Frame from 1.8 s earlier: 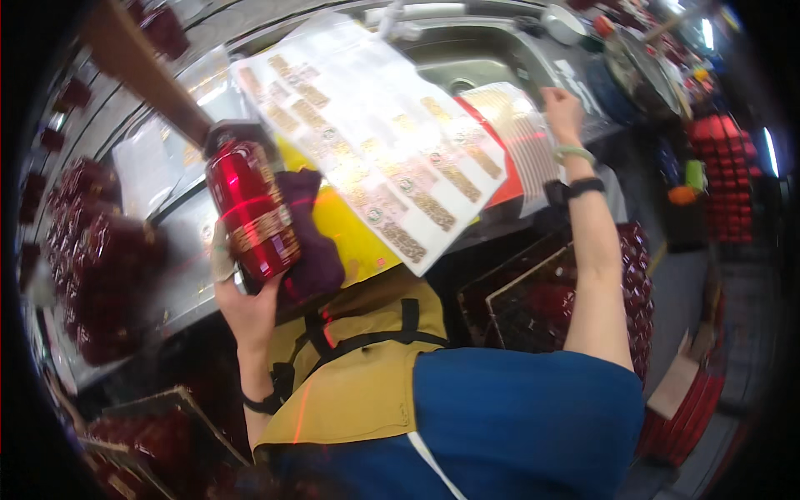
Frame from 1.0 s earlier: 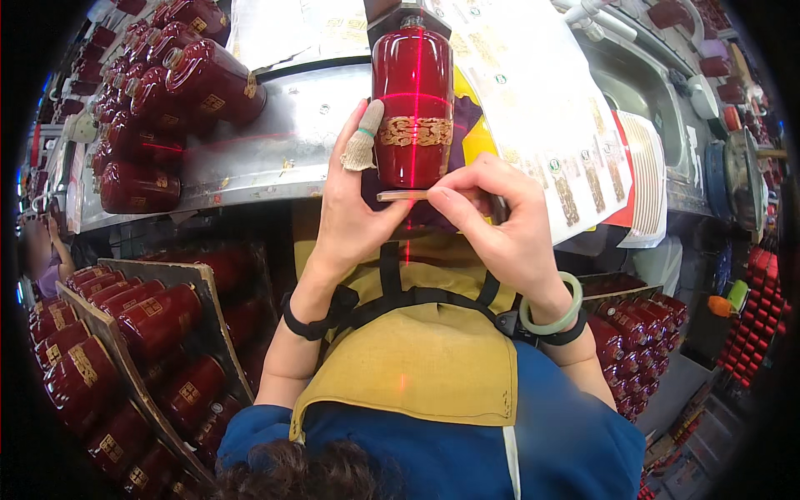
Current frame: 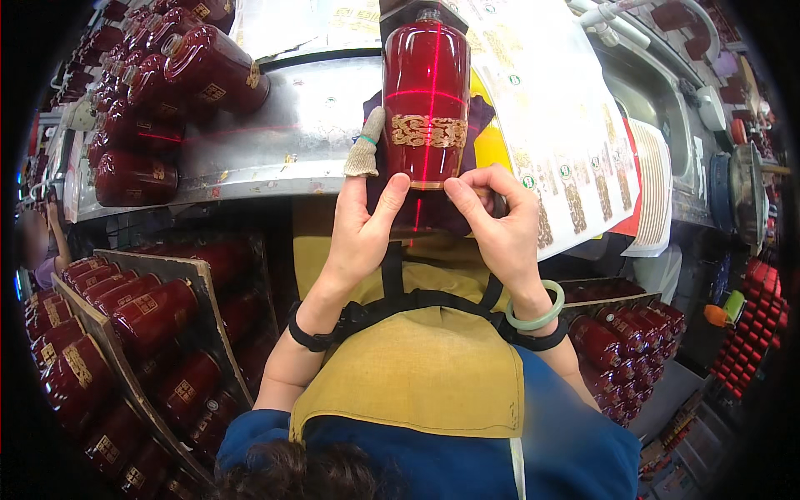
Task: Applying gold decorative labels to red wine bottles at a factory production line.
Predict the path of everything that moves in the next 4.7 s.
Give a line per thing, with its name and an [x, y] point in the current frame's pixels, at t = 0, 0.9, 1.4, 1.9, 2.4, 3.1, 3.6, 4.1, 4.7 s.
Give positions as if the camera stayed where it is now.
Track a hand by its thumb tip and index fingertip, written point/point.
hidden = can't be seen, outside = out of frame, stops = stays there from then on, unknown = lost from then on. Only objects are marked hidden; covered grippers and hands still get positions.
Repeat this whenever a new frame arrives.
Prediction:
dark flat scraper card: [499, 204] [497, 205] [498, 206] [497, 206] [496, 206] [519, 205] stops
left hand: [406, 175]/[380, 117] [402, 178]/[380, 122] [388, 175]/[369, 126] [422, 202]/[419, 182] [402, 186]/[399, 175] [395, 186]/[401, 172] [401, 188]/[379, 159] [410, 194]/[383, 130] [404, 177]/[383, 123]
right hand: [448, 187]/[455, 192] [447, 188]/[458, 196] [447, 189]/[461, 195] [447, 187]/[460, 194] [445, 186]/[459, 192] [468, 190]/[476, 189] [464, 196]/[473, 195] [465, 199]/[478, 202] [467, 197]/[479, 200]

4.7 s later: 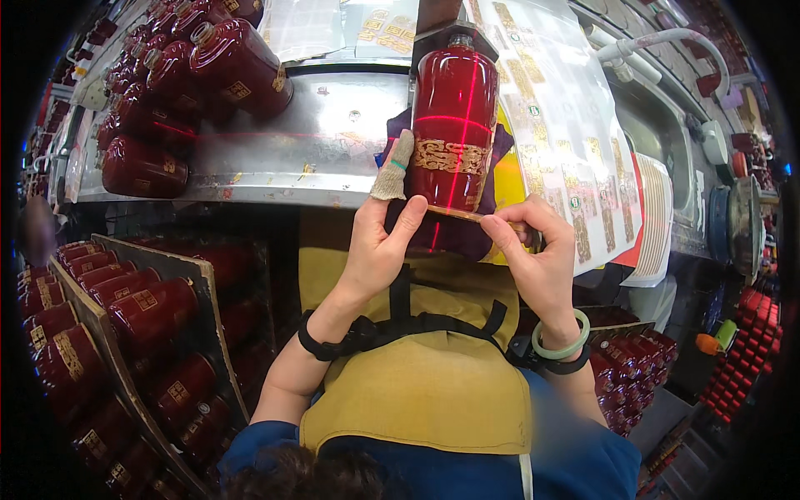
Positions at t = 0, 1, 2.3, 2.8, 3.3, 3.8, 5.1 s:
thin gold decal strip: [454, 212] [454, 211] [465, 208] [468, 207] [463, 209] [479, 212] [468, 211]
dark flat scraper card: [532, 236] [530, 234] [533, 231] [541, 226] [542, 229] [549, 238] [550, 238]
left hand: [424, 199]/[407, 143] [409, 196]/[394, 142] [440, 204]/[444, 194] [426, 207]/[429, 189] [420, 206]/[423, 157] [446, 207]/[413, 135] [429, 202]/[410, 142]
right hand: [484, 224]/[495, 227] [484, 220]/[495, 223] [485, 220]/[494, 219] [496, 212]/[505, 213] [493, 220]/[503, 217] [507, 226]/[514, 228] [507, 224]/[515, 228]

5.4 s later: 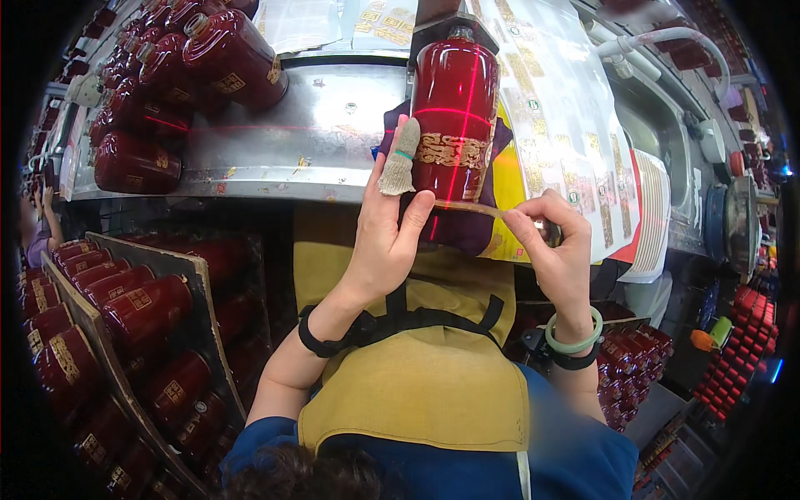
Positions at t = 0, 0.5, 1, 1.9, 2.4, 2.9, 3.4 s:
dark flat scraper card: [549, 232] [540, 229] [537, 231] [539, 219] [532, 221] [536, 221] [531, 217]
left hand: [432, 190]/[408, 127] [426, 212]/[421, 190] [428, 196]/[433, 188] [414, 202]/[421, 184] [427, 194]/[426, 188] [419, 200]/[424, 187] [413, 192]/[414, 182]
right hand: [506, 216]/[514, 220] [497, 217]/[507, 218] [491, 218]/[500, 218] [492, 210]/[501, 210] [484, 210]/[493, 209] stops

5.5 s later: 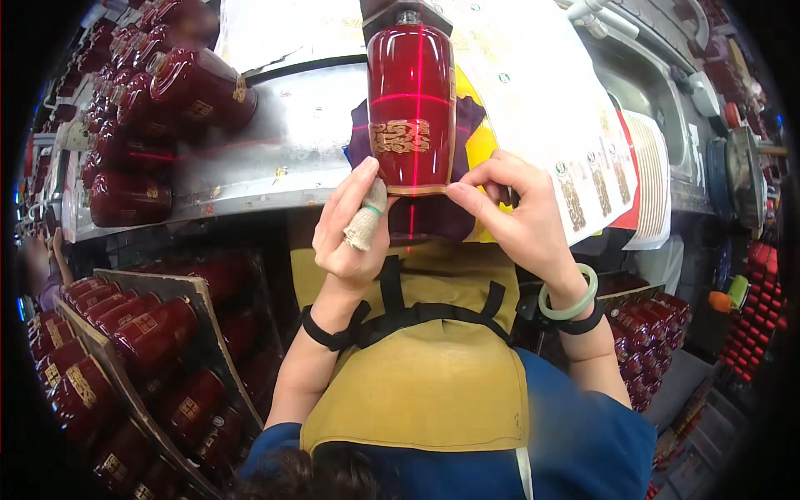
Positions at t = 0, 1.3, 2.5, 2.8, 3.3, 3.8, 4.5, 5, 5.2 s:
dark flat scraper card: [505, 195] [508, 192] [514, 200] [512, 204] [521, 199] [508, 194] [501, 194] [501, 190] [485, 184]
left hand: [385, 190]/[374, 167] [398, 194]/[385, 167] [390, 191]/[376, 167] [394, 191]/[382, 167] [390, 192]/[376, 167] [404, 189]/[396, 174] [403, 190]/[400, 168] [385, 190]/[385, 177] [384, 193]/[382, 172]
right hand: [454, 193]/[469, 192] [455, 190]/[469, 189] [453, 201]/[469, 197] [446, 206]/[461, 201] [464, 199]/[481, 197] [454, 193]/[470, 191] [445, 193]/[461, 190] [449, 182]/[467, 185] [429, 184]/[452, 181]

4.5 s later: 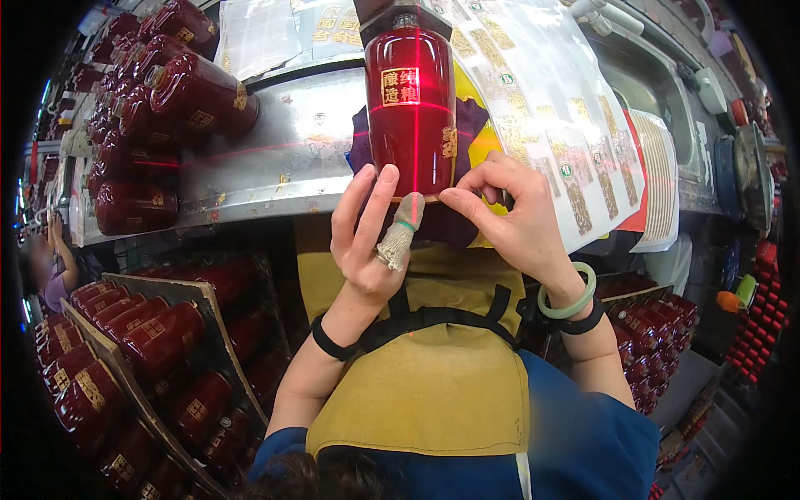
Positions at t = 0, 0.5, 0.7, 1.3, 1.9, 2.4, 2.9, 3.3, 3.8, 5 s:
thin gold decal strip: [430, 197] [425, 197] [417, 199] [422, 200] [427, 198] [432, 197] [403, 198] [411, 195] stops
dark flat scraper card: [504, 199] [504, 194] [488, 189] [490, 189] [489, 189] [494, 190] [494, 198] [446, 223] [452, 216] [467, 211]
left hand: [405, 196]/[399, 176] [387, 196]/[386, 184] [386, 198]/[383, 179] [396, 203]/[387, 180] [403, 201]/[386, 178] [404, 206]/[385, 181] [420, 204]/[384, 171] [408, 188]/[392, 136] [384, 195]/[368, 145] [379, 193]/[357, 150]
right hand: [446, 199]/[463, 195] [451, 188]/[469, 190] [430, 190]/[454, 186] [434, 194]/[449, 188] [439, 191]/[446, 186] [452, 180]/[448, 181] [506, 174]/[500, 160] [451, 193]/[452, 184] [456, 187]/[456, 179] [471, 175]/[473, 170]

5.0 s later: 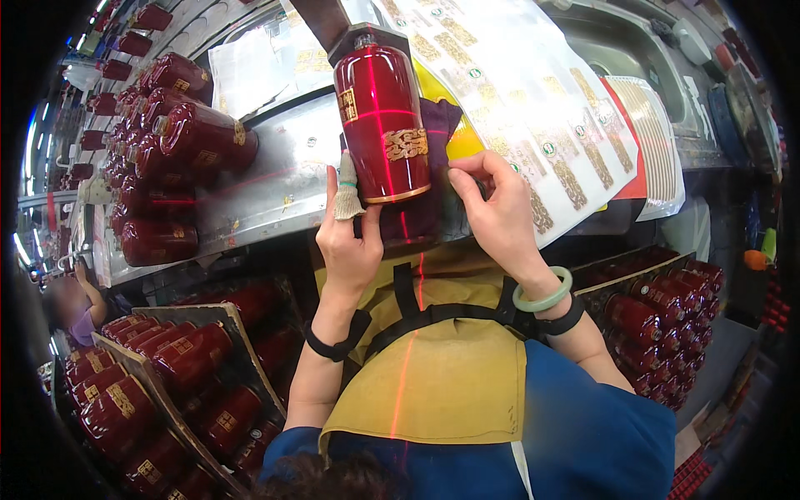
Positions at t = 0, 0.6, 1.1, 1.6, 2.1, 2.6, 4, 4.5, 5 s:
red bottle with gold decoration: [381, 122] [405, 170] [599, 294] [608, 331] hidden hidden hidden hidden hidden
thin gold decal strip: [399, 196] [410, 261] hidden hidden hidden hidden hidden hidden hidden
dark flat scraper card: [455, 206] [558, 150] [623, 319] hidden hidden hidden hidden hidden hidden
red bottle with gold decoration: hidden hidden hidden hidden hidden [100, 98] [169, 97] [394, 185] [395, 117]
left hand: [373, 203]/[346, 167] [399, 132]/[410, 122] [545, 319]/[613, 229] [544, 258]/[581, 207] [551, 201]/[569, 123] [100, 83]/[87, 87] [83, 71]/[97, 60] [348, 54]/[318, 49] [418, 194]/[345, 109]
right hand: [452, 172]/[455, 167] [522, 137]/[521, 132] [613, 299]/[613, 290] [618, 340]/[618, 345] [651, 295]/[652, 295] [514, 127]/[515, 122] [380, 137]/[373, 107] [393, 178]/[386, 160] [386, 87]/[388, 118]

